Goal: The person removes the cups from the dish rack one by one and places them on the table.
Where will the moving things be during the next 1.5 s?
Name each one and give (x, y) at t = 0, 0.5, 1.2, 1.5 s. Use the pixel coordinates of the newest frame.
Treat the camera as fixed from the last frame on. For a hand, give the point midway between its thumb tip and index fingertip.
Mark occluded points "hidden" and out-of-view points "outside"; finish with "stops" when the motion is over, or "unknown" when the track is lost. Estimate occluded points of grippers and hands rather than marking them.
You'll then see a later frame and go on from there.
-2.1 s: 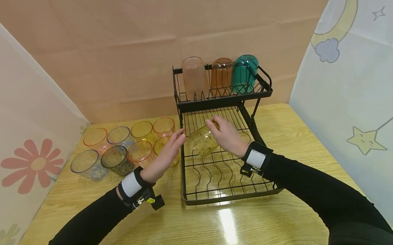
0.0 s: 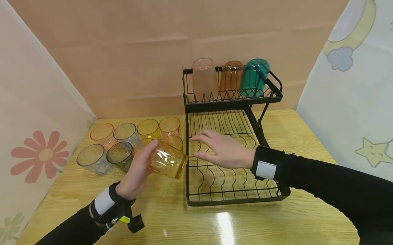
yellow faceted cup: (165, 159) (130, 183) (94, 189) (92, 189)
left hand: (160, 147) (127, 163) (96, 176) (93, 177)
right hand: (195, 147) (199, 150) (198, 136) (197, 128)

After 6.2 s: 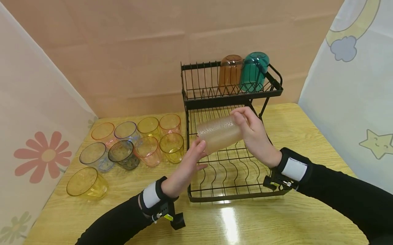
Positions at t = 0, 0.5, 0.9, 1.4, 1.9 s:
frosted pale pink tumbler: (219, 134) (224, 139) (219, 143) (213, 149) (186, 173)
left hand: (206, 140) (209, 132) (207, 128) (202, 133) (179, 152)
right hand: (237, 113) (243, 126) (238, 133) (228, 141) (218, 161)

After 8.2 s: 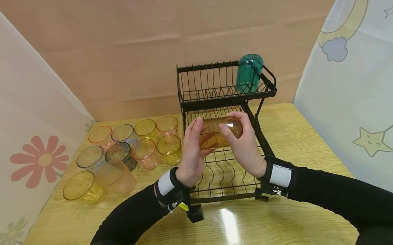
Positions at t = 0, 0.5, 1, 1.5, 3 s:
amber brown tumbler: (219, 133) (213, 143) (185, 159) (158, 168) (149, 174)
left hand: (204, 119) (201, 131) (177, 142) (153, 151) (159, 168)
right hand: (227, 121) (219, 136) (210, 160) (221, 155) (236, 68)

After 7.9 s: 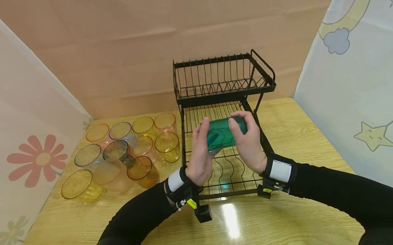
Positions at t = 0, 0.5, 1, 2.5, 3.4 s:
teal tumbler: (224, 133) (218, 142) (199, 161) (170, 167) (171, 169)
left hand: (209, 121) (205, 129) (193, 140) (182, 164) (184, 162)
right hand: (235, 117) (227, 132) (207, 160) (229, 148) (230, 144)

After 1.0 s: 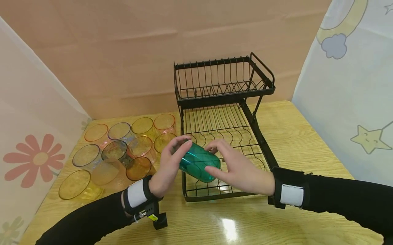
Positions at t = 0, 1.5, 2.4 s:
teal tumbler: (199, 162) (170, 167) (171, 170)
left hand: (193, 141) (182, 164) (184, 163)
right hand: (207, 161) (230, 149) (230, 145)

